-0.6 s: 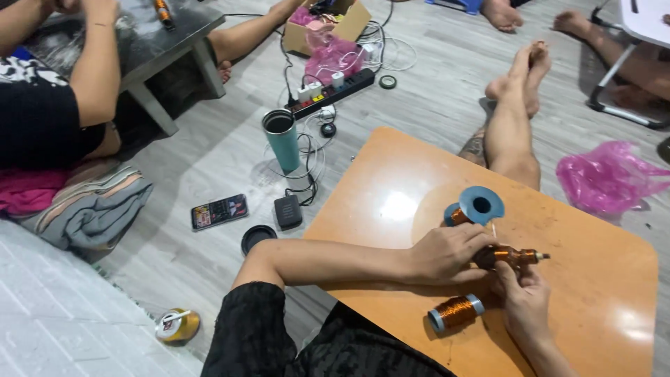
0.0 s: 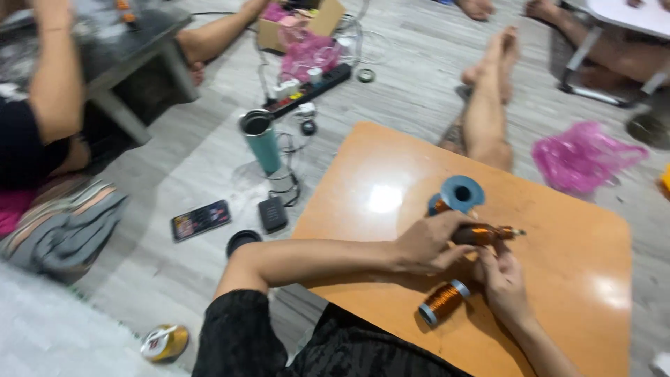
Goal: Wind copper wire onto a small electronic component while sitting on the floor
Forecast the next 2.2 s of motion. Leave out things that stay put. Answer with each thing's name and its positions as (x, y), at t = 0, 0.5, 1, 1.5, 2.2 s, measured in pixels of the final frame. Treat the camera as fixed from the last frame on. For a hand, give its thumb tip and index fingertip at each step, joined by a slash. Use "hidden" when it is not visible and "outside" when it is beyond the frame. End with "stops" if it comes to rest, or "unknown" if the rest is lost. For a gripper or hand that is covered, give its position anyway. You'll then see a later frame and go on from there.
copper-wound motor armature: (481, 235) (478, 244) (477, 245) (477, 239) (481, 249)
left hand: (467, 247)/(473, 222) (470, 260)/(475, 233) (476, 258)/(482, 233) (473, 252)/(473, 230) (472, 262)/(475, 237)
right hand: (483, 252)/(476, 259) (480, 261)/(480, 241) (481, 262)/(487, 234) (479, 261)/(478, 257) (479, 262)/(480, 249)

